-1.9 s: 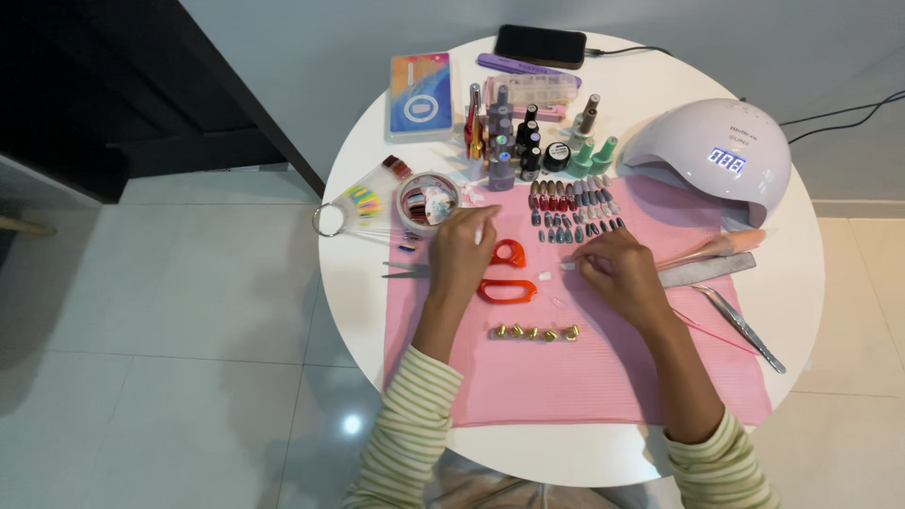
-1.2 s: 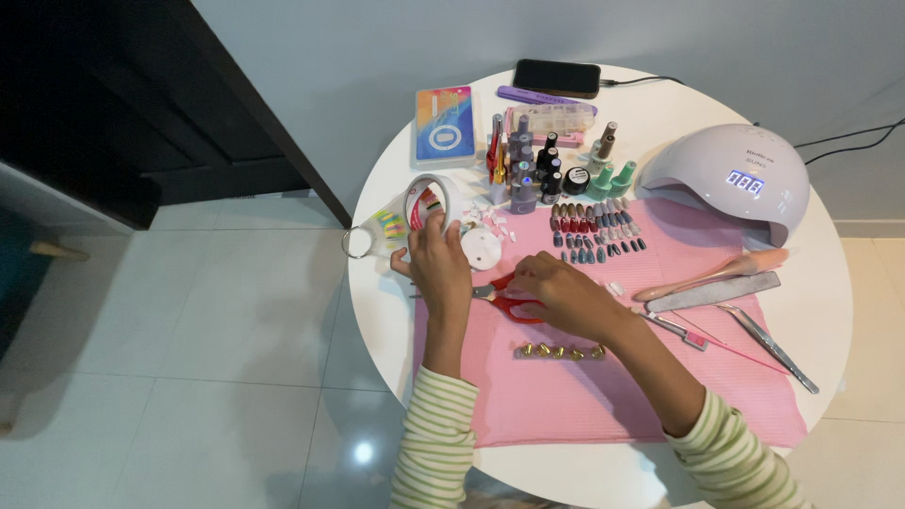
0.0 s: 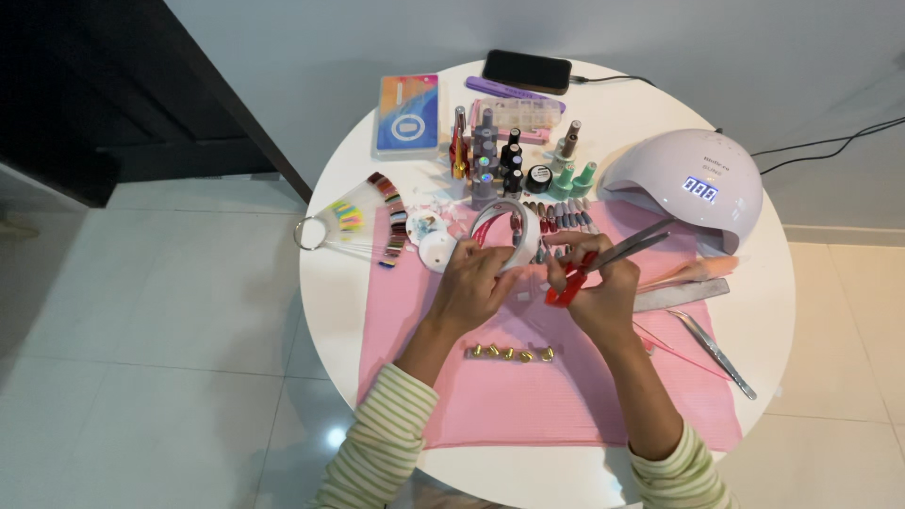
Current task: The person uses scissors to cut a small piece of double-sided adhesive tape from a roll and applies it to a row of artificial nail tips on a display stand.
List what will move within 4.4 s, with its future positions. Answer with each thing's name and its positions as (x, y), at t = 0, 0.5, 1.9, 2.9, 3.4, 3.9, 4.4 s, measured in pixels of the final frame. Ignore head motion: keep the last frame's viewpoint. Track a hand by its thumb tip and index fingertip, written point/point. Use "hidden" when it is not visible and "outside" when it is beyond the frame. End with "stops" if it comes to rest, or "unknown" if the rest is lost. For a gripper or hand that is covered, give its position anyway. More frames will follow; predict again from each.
roll of double-sided tape: (505, 235) (510, 238) (463, 243) (456, 243) (381, 199) (393, 205) (391, 205)
red-handled scissors: (594, 263) (577, 271) (534, 283) (534, 278) (552, 255) (561, 249) (533, 266)
left hand: (523, 270)/(516, 254) (529, 273)/(524, 256) (459, 232)/(461, 232) (476, 241)/(474, 236) (406, 221)/(403, 204) (471, 238)/(486, 228) (396, 217)/(393, 200)
right hand: (539, 259)/(569, 269) (536, 263)/(560, 273) (514, 320)/(543, 295) (542, 306)/(539, 284) (536, 283)/(558, 269) (562, 278)/(566, 262) (547, 300)/(547, 250)

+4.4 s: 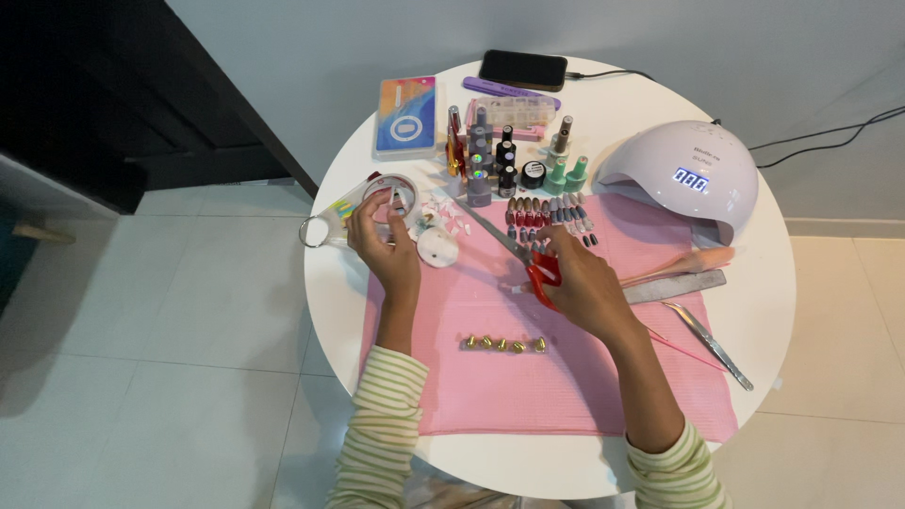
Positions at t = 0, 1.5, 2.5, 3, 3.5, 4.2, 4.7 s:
red-handled scissors: (523, 256) (444, 227) stops
left hand: (392, 211)/(388, 196) (488, 249)/(504, 239) (528, 259)/(530, 252) (525, 260)/(528, 256) stops
right hand: (540, 290)/(539, 241) (534, 307)/(530, 278) (548, 253)/(557, 242) (542, 257)/(541, 261) stops

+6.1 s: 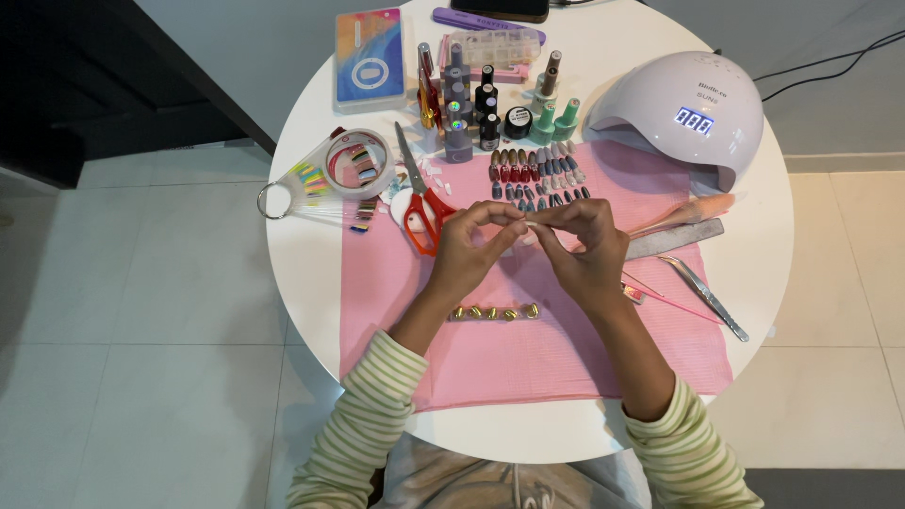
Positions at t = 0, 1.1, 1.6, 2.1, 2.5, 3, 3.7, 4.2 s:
small piece of adhesive tape: (529, 223) (406, 192) (475, 204) (513, 212) (505, 219) (507, 228) stops
left hand: (525, 226)/(525, 216) (402, 170)/(387, 180) (478, 206)/(458, 202) (500, 215)/(499, 209) (501, 221)/(504, 212) (500, 224)/(499, 226) (502, 227)/(506, 236) (496, 222)/(504, 234)
right hand: (529, 224)/(563, 218) (426, 222)/(421, 192) (483, 203)/(482, 201) (510, 224)/(521, 204) (509, 224)/(516, 215) (499, 231)/(511, 229) (501, 231)/(517, 230) (506, 230)/(518, 230)

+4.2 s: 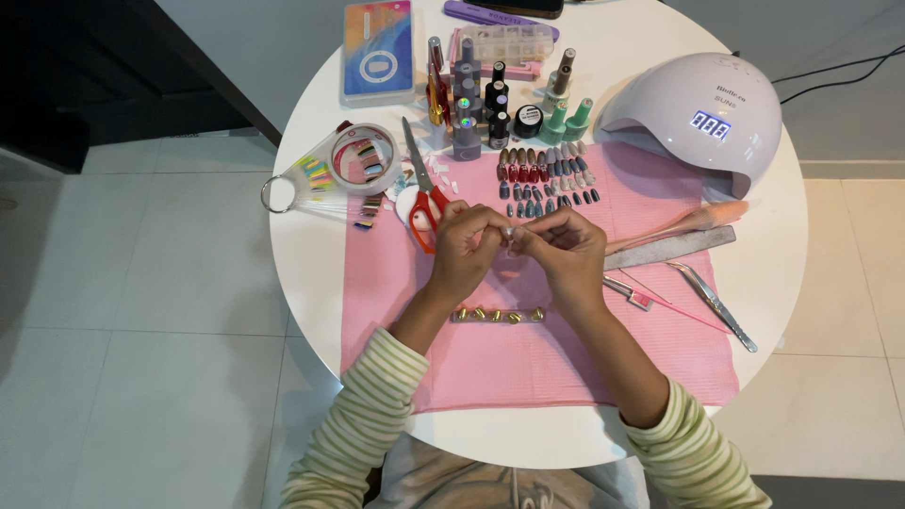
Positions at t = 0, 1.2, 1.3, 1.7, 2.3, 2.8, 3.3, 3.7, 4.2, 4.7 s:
left hand: (503, 224)/(511, 237) (517, 235)/(518, 237) (516, 235)/(517, 238) (515, 235)/(514, 240) (521, 243)/(521, 249) (513, 224)/(518, 221) (507, 219)/(513, 218) (512, 221)/(518, 213) (516, 226)/(522, 216) (518, 230)/(524, 222)
right hand: (513, 233)/(526, 233) (513, 231)/(524, 214) (512, 233)/(524, 216) (512, 237)/(525, 217) (519, 232)/(526, 224) (520, 231)/(530, 227) (536, 224)/(543, 202) (518, 235)/(521, 227) stops

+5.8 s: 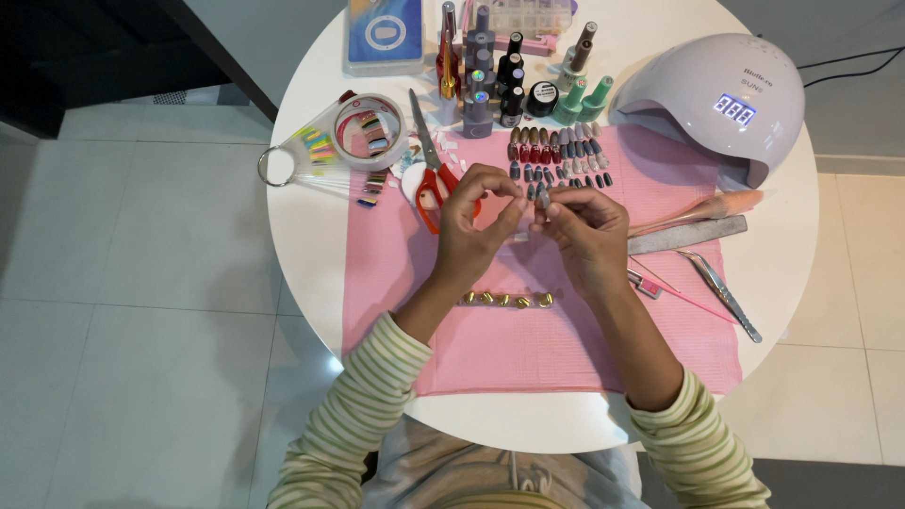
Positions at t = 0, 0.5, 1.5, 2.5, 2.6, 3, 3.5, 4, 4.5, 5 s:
small piece of adhesive tape: (543, 201) (535, 203) (524, 203) (530, 203) (531, 203) (560, 186) (563, 185) (547, 192) (541, 200) (541, 212)
white tape backing scrap: hidden hidden hidden hidden hidden (522, 212) (444, 222) (370, 232) stops
left hand: (524, 199)/(524, 193) (540, 209)/(542, 207) (519, 209)/(521, 210) (522, 210)/(523, 209) (522, 210)/(523, 211) (518, 216)/(514, 215) (449, 166)/(458, 143) (537, 210)/(532, 200) (532, 202)/(529, 197) (522, 205)/(527, 200)
right hand: (548, 207)/(549, 198) (536, 211)/(540, 204) (529, 213)/(531, 204) (539, 204)/(539, 190) (541, 204)/(541, 191) (579, 184)/(578, 170) (576, 187)/(574, 169) (558, 199)/(559, 182) (548, 204)/(550, 189) (543, 215)/(547, 203)

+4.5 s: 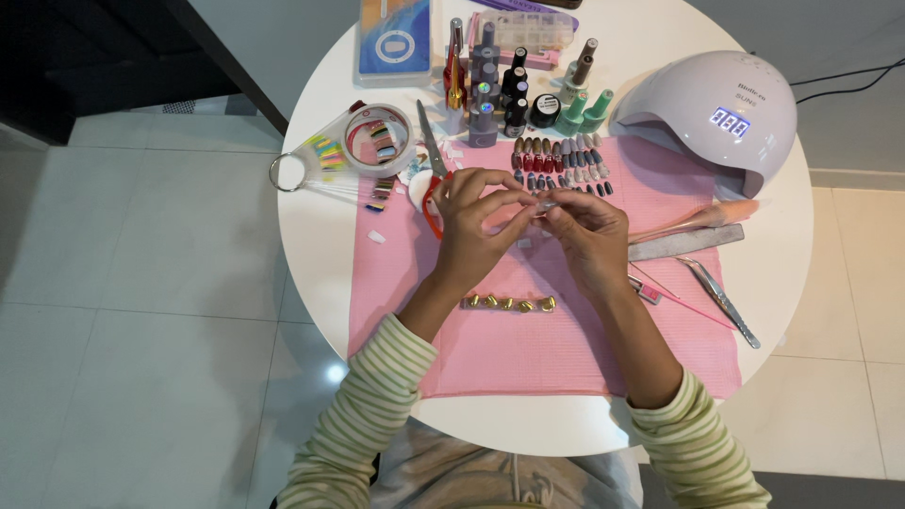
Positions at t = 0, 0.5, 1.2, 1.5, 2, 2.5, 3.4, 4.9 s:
small piece of adhesive tape: (544, 206) (544, 218) (579, 189) (578, 188) (581, 185) (569, 191) (556, 202) (550, 204)
gold nail tip holder: (546, 304) (546, 304) (554, 279) (555, 274) (544, 196) (551, 194) (550, 203) (547, 208)
left hand: (536, 208)/(534, 203) (526, 211)/(531, 206) (550, 300)/(557, 276) (556, 286)/(560, 275) (547, 208)/(553, 192) (550, 199)/(549, 183) (548, 207)/(549, 193) (552, 211)/(555, 198)
right hand: (552, 210)/(553, 196) (547, 221)/(550, 209) (587, 189)/(590, 173) (587, 187)/(589, 171) (588, 192)/(599, 161) (565, 204)/(583, 189) (548, 209)/(570, 184) (560, 209)/(582, 196)

